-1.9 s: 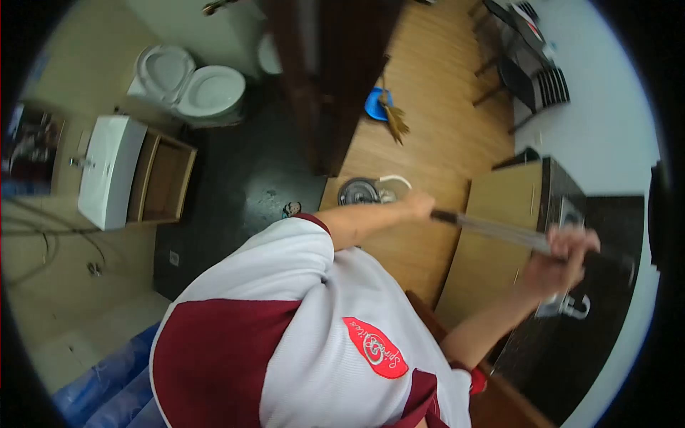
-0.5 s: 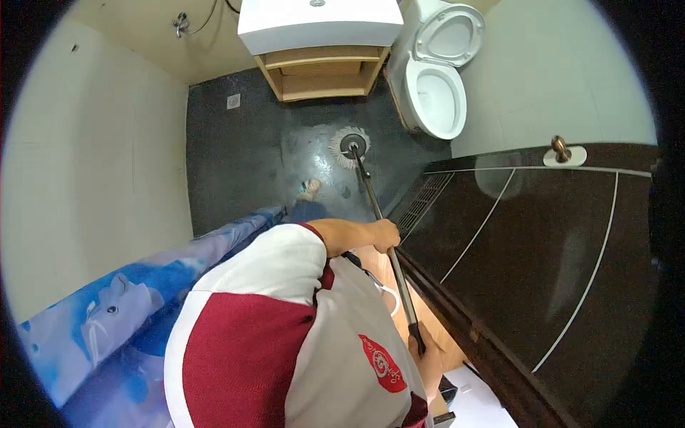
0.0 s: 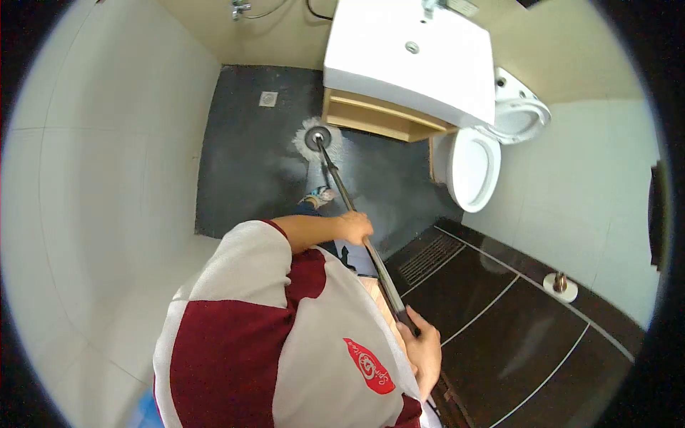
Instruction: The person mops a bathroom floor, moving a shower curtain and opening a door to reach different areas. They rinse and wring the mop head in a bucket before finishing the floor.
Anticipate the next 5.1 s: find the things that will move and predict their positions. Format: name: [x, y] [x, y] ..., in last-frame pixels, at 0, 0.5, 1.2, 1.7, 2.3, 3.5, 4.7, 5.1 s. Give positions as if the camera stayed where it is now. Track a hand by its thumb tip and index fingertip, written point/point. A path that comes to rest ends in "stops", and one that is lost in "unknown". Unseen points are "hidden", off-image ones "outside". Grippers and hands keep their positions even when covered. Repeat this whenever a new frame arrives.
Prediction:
spin mop with metal handle: [349, 205] [286, 170] [222, 102] [223, 79] [239, 92] [225, 79] [186, 167] [171, 209]
left hand: [361, 246]/[364, 235] [307, 196]/[308, 192] [252, 138]/[256, 134] [244, 116]/[249, 112] [251, 139]/[256, 136] [230, 99]/[236, 99] [197, 176]/[202, 180] [177, 204]/[181, 214]
right hand: [400, 324]/[410, 308] [344, 265]/[350, 246] [238, 162]/[253, 148] [199, 129]/[216, 121] [187, 166]/[205, 159] [146, 105]/[167, 100] [96, 176]/[113, 184] [89, 227]/[101, 237]

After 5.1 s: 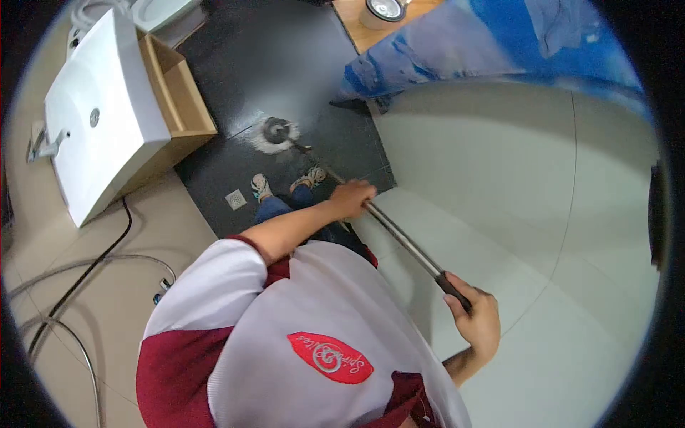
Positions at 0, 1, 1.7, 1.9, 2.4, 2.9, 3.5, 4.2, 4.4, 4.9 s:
spin mop with metal handle: [372, 208] [388, 230] [346, 248] [348, 283] [326, 305] [311, 273] [303, 287] [301, 279] [323, 262] [313, 246]
left hand: [364, 208]/[370, 198] [366, 263]/[377, 260] [319, 278]/[327, 276] [318, 307]/[326, 306] [309, 283]/[318, 281] [272, 278]/[274, 279] [291, 264]/[294, 270] [254, 293]/[259, 296] [305, 252]/[311, 250] [288, 284]/[296, 286]
right hand: [448, 298]/[450, 275] [377, 349]/[389, 336] [331, 377]/[341, 366] [335, 402]/[347, 389] [314, 385]/[325, 374] [240, 368]/[252, 360] [253, 356]/[269, 350] [248, 398]/[260, 392] [288, 351]/[307, 341] [303, 399]/[321, 385]

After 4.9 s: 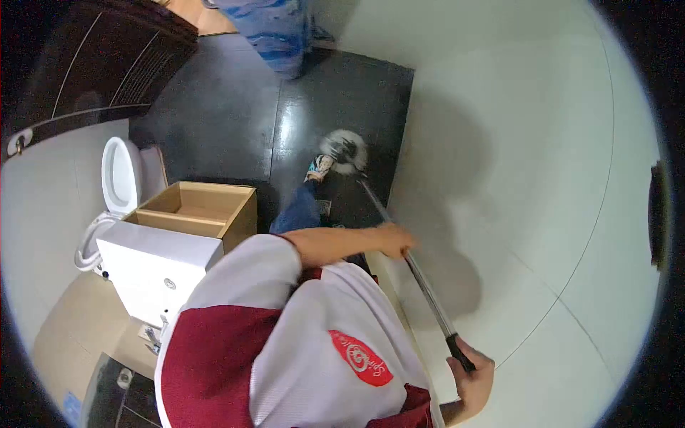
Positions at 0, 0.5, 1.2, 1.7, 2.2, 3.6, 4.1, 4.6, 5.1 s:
spin mop with metal handle: [384, 216] [369, 160] [396, 104] [321, 203] [245, 109] [99, 136] [68, 124] [79, 176] [67, 182]
left hand: [397, 255]/[405, 250] [410, 190]/[409, 183] [399, 104]/[390, 96] [330, 184]/[324, 186] [306, 76]/[300, 72] [135, 102]/[134, 98] [97, 115]/[98, 116] [105, 171]/[105, 171] [91, 173]/[92, 170]
right hand: [448, 362]/[459, 340] [483, 304]/[488, 275] [526, 88]/[503, 65] [401, 177]/[374, 172] [400, 25]/[354, 8] [54, 98]/[59, 93] [34, 98]/[36, 102] [47, 147]/[49, 149] [27, 158]/[31, 159]

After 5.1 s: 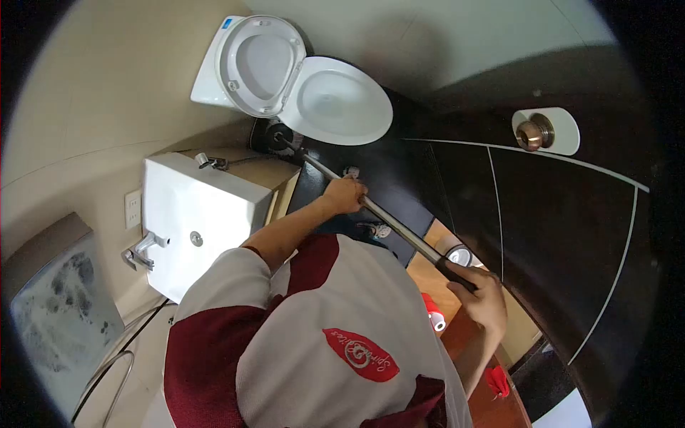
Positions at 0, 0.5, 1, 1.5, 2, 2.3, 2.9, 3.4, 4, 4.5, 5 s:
spin mop with metal handle: [369, 203] [364, 201] [394, 228] [405, 273] [406, 346] [403, 366] [441, 384] [445, 335] [459, 329] [474, 305] [445, 319]
blue patterned shower curtain: [391, 401] [391, 401] [391, 401] [391, 401] [391, 401] [391, 401] [391, 401] [391, 401] outside outside outside
left hand: [355, 201]/[359, 194] [354, 203]/[357, 195] [380, 226]/[381, 220] [383, 252]/[389, 249] [380, 357]/[383, 358] [385, 349]/[388, 349] [417, 298]/[442, 277] [436, 341]/[435, 338] [453, 333]/[454, 326] [469, 313]/[470, 309] [401, 369]/[404, 365]
right hand: [450, 286]/[451, 261] [445, 283]/[442, 260] [452, 307]/[453, 289] [431, 355]/[435, 341] outside/[388, 424] outside/[403, 421] [429, 397]/[444, 392] outside unknown

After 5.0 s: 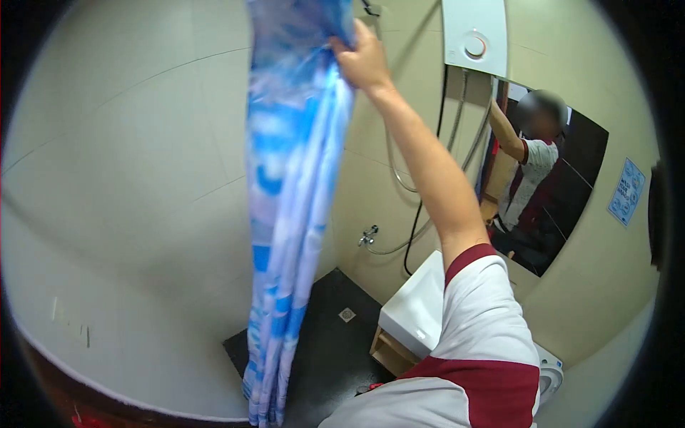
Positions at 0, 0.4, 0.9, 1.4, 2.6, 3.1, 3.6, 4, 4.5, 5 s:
spin mop with metal handle: outside outside outside outside [276, 407] outside outside [375, 417] [372, 393] [351, 407]
blue patterned shower curtain: [291, 203] [407, 225] [395, 263] hidden [471, 198] stops
left hand: [229, 422]/[231, 425] outside outside outside [256, 373]/[257, 379] outside unknown
right hand: [357, 43]/[361, 30] [410, 50]/[409, 28] [326, 159]/[317, 145] outside [209, 346]/[206, 360] [300, 409]/[302, 423] [305, 399]/[309, 413] [304, 398]/[311, 413] [284, 351]/[290, 355] [292, 357]/[297, 363]

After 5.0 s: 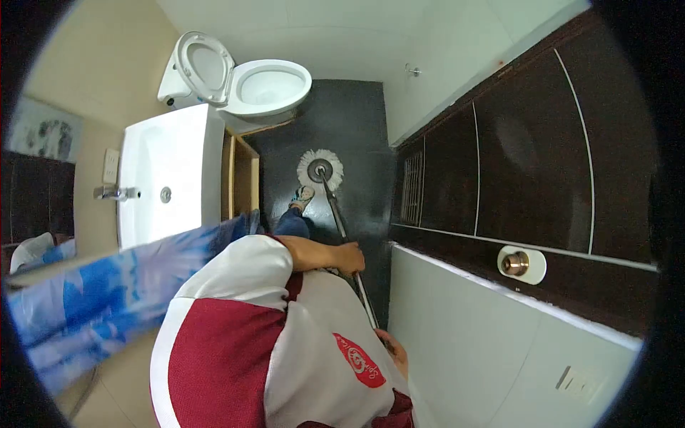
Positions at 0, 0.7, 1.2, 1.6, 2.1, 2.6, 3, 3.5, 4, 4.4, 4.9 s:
spin mop with metal handle: [342, 235] [369, 187] [388, 127] [411, 153] [399, 126] [395, 94] [366, 57] [382, 58] [367, 113] [358, 109] [339, 136]
left hand: [347, 276]/[353, 269] [368, 234]/[371, 231] [375, 140]/[381, 135] [404, 197]/[404, 197] [385, 161]/[387, 163] [389, 132]/[391, 133] [376, 96]/[380, 95] [391, 88]/[392, 84] [387, 148]/[386, 146] [387, 145]/[386, 143] [336, 155]/[339, 147]
right hand: [380, 342]/[376, 330] [399, 277]/[403, 274] [409, 162]/[412, 159] [452, 221]/[456, 221] [418, 163]/[423, 169] [440, 113]/[445, 116] [436, 78]/[435, 70] [451, 50]/[441, 42] [472, 142]/[465, 124] [465, 131]/[455, 112] [401, 156]/[399, 138]

